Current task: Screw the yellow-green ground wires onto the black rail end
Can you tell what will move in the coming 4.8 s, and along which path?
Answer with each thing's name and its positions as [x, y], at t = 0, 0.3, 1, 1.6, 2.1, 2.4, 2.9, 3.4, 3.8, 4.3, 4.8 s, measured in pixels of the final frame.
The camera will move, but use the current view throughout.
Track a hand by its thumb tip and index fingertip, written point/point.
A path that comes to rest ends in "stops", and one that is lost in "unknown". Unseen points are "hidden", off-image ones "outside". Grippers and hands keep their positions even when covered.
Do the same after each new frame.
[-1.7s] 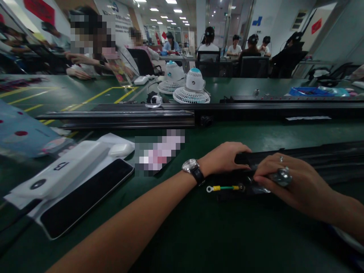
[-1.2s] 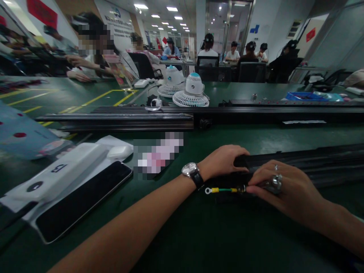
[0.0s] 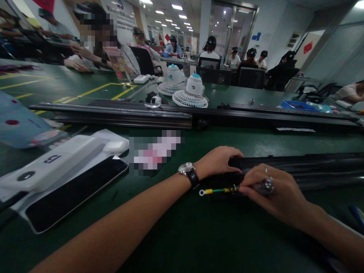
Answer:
silver open-end wrench: [258, 187] [264, 184] [262, 183] [261, 189] [268, 183] [271, 190] [261, 193] [263, 185] [263, 186] [266, 186] [263, 193]
left hand: [242, 173]/[245, 160] [240, 172]/[247, 160] [242, 172]/[245, 160] [243, 171]/[245, 159] [240, 171]/[246, 164] [238, 171]/[238, 169] stops
right hand: [245, 189]/[244, 189] [248, 186]/[248, 188] [249, 184]/[249, 186] [248, 187]/[247, 190] [253, 187]/[253, 190] [256, 192]/[256, 194] [244, 189]/[245, 190] [249, 185]/[248, 188] [244, 189]/[247, 187] [249, 189]/[249, 187] [248, 193]/[246, 192]

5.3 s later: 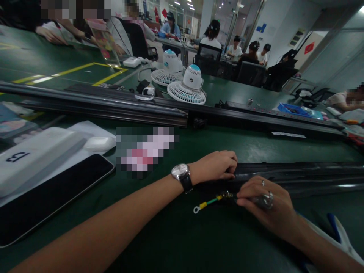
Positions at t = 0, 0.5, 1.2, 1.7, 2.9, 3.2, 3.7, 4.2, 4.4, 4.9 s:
silver open-end wrench: [256, 199] [258, 199] [257, 203] [259, 201] [254, 183] [247, 187] [257, 196] [253, 195] stops
left hand: [234, 178]/[231, 176] [234, 179]/[231, 177] [234, 179]/[231, 177] [234, 179]/[231, 177] [228, 181]/[227, 178] [226, 177]/[229, 176] [219, 199]/[230, 181] [213, 191]/[230, 177] stops
right hand: [239, 202]/[239, 199] [242, 201]/[241, 199] [241, 205]/[240, 202] [243, 204]/[243, 202] [250, 185]/[246, 192] [242, 192]/[239, 193] [246, 198]/[243, 195] [239, 200]/[238, 194] stops

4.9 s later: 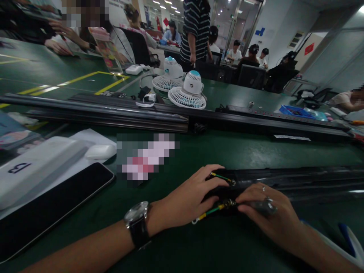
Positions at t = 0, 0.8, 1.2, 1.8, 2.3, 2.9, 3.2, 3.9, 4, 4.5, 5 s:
silver open-end wrench: [256, 205] [256, 207] [257, 204] [257, 209] [255, 212] [256, 213] [258, 212] [258, 208] [259, 212] [255, 216] [257, 215]
right hand: [242, 208]/[238, 205] [241, 211]/[240, 207] [243, 204]/[242, 205] [243, 208]/[241, 207] [241, 209]/[241, 210] [241, 212]/[239, 211] [244, 209]/[242, 210] [242, 207]/[242, 208] [243, 209]/[243, 210] [240, 214]/[241, 214] [242, 213]/[242, 215]

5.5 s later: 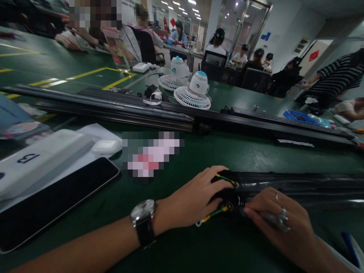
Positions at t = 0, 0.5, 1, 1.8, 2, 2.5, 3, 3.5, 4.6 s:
silver open-end wrench: [265, 215] [262, 217] [260, 220] [262, 223] [266, 215] [264, 224] [265, 217] [263, 221] [271, 221]
right hand: [250, 210]/[250, 212] [248, 210]/[247, 212] [246, 212]/[244, 213] [248, 215]/[247, 218] [249, 209]/[249, 213] [247, 216]/[247, 218] [248, 212]/[249, 215] [247, 218]/[247, 219] [250, 215]/[250, 217]

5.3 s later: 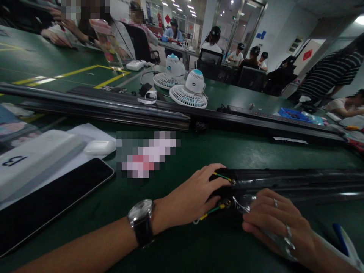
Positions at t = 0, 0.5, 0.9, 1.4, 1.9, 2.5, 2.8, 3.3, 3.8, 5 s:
silver open-end wrench: [266, 229] [255, 231] [260, 223] [290, 214] [284, 198] [281, 184] [282, 182] [283, 180] [273, 179] [273, 179]
left hand: [218, 200]/[233, 187] [217, 199]/[232, 187] [217, 200]/[233, 187] [221, 191]/[235, 180] [235, 183]/[236, 182] [233, 182]/[241, 181] [228, 206]/[240, 207] [227, 195]/[234, 197] [228, 202]/[232, 202] [230, 205]/[234, 204]
right hand: [244, 220]/[243, 222] [242, 225]/[241, 227] [245, 219]/[245, 221] [273, 209]/[272, 214] [274, 196]/[276, 204] [275, 183]/[273, 189] unknown

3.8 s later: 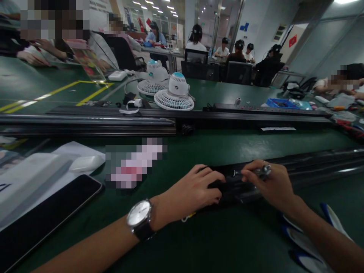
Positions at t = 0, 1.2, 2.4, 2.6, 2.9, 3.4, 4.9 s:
silver open-end wrench: [254, 172] [255, 173] [256, 174] [257, 174] [258, 172] [246, 170] [236, 171]
left hand: [215, 200]/[219, 200] [216, 203]/[220, 201] [213, 199]/[223, 201] [216, 203]/[230, 192] [209, 194]/[229, 185] [214, 196]/[226, 162] [219, 203]/[225, 168]
right hand: [244, 171]/[244, 175] [245, 173]/[245, 175] [245, 174]/[246, 175] [245, 174]/[246, 175] [246, 173]/[247, 174] [234, 173]/[235, 175] [227, 172]/[227, 177]

